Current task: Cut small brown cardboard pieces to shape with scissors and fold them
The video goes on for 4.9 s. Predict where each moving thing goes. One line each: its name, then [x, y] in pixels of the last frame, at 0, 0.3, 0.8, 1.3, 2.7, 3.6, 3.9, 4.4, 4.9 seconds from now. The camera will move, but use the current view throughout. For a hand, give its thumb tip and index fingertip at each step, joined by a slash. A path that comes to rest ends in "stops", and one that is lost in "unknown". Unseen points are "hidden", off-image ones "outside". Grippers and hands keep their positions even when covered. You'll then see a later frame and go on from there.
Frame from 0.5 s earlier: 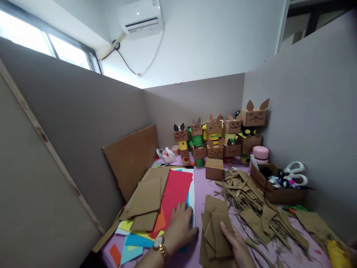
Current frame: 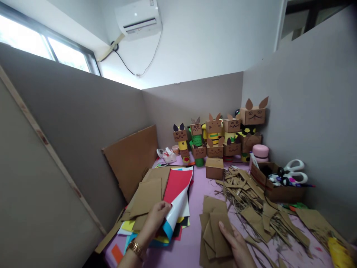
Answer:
bunch of small cardboard pieces: [215, 233] [215, 233] [215, 235] [216, 236] [216, 236] [210, 232] [213, 243] [216, 252] [207, 244]
long cardboard rectangle: hidden hidden hidden hidden hidden [211, 211] [216, 211] [227, 206] [202, 208]
left hand: [172, 202]/[168, 212] [162, 194]/[158, 203] [187, 252]/[186, 216] [172, 248]/[181, 220] [168, 227]/[173, 207] [202, 237]/[193, 220] [205, 238]/[197, 217] [213, 249]/[211, 230] [203, 247]/[200, 227]
right hand: [221, 222]/[217, 218] [220, 222]/[217, 219] [220, 222]/[217, 218] [221, 223]/[218, 217] [220, 222]/[217, 215] [211, 236]/[215, 217] [225, 220]/[220, 216] [233, 208]/[229, 204] [211, 249]/[213, 225]

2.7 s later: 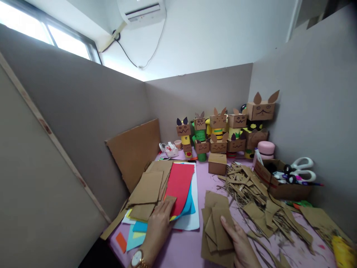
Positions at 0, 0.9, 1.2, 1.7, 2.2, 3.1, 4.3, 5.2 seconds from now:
bunch of small cardboard pieces: [218, 229] [212, 225] [215, 234] [217, 244] [210, 236] [221, 249] outside outside
long cardboard rectangle: hidden [212, 204] [218, 205] [229, 201] [204, 200] stops
left hand: [170, 218]/[176, 199] [204, 229]/[195, 213] [207, 230]/[199, 210] [215, 240]/[213, 223] [205, 239]/[202, 220] [219, 261]/[215, 233] outside outside
right hand: [223, 216]/[219, 208] [213, 228]/[217, 211] [228, 214]/[223, 209] [237, 203]/[232, 198] [213, 241]/[216, 218] [231, 261]/[232, 234] outside/[229, 260] [232, 264]/[222, 232]

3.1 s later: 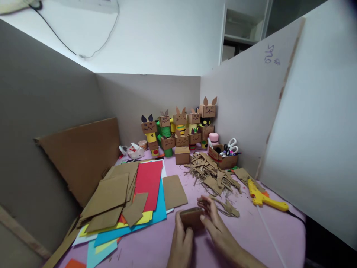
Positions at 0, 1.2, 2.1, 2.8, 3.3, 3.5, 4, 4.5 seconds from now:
bunch of small cardboard pieces: [192, 218] [202, 231] [206, 232] [203, 226] [202, 224] [202, 229] [198, 229] [198, 213]
left hand: [191, 229]/[186, 210] [199, 240]/[209, 227] [213, 256]/[212, 226] [212, 241]/[207, 213] [210, 236]/[203, 212] [214, 244]/[204, 214] [193, 226]/[210, 234] [195, 219]/[194, 214]
right hand: [199, 221]/[198, 202] [204, 220]/[198, 218] [200, 218]/[191, 203] [203, 256]/[191, 205] [206, 255]/[190, 203] [212, 216]/[198, 195] [202, 217]/[196, 219] [202, 213]/[201, 216]

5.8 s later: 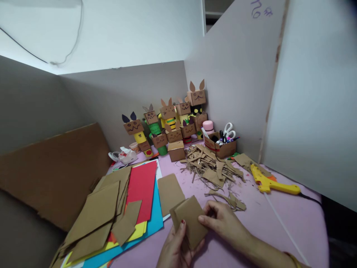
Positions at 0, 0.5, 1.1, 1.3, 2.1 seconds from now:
bunch of small cardboard pieces: [190, 221] [208, 191] [208, 191] [208, 192] [199, 215]
small rounded cardboard square: hidden [180, 213] [182, 221] [180, 222] [170, 222]
left hand: [188, 220]/[185, 209] [180, 218]/[172, 209] [183, 218]/[179, 210] [181, 216]/[178, 209] [167, 217]/[166, 209]
right hand: [198, 218]/[203, 222] [210, 193]/[211, 197] [209, 192]/[209, 196] [211, 191]/[210, 191] [204, 205]/[205, 209]

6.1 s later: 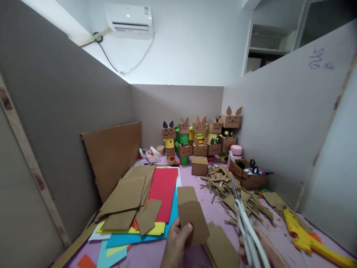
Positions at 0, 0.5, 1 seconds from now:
small rounded cardboard square: [193, 222] [195, 230] [195, 222]
white-handled scissors: hidden [228, 216] [224, 229]
left hand: [192, 222]/[190, 207] [193, 227]/[191, 211] [198, 227]/[196, 220]

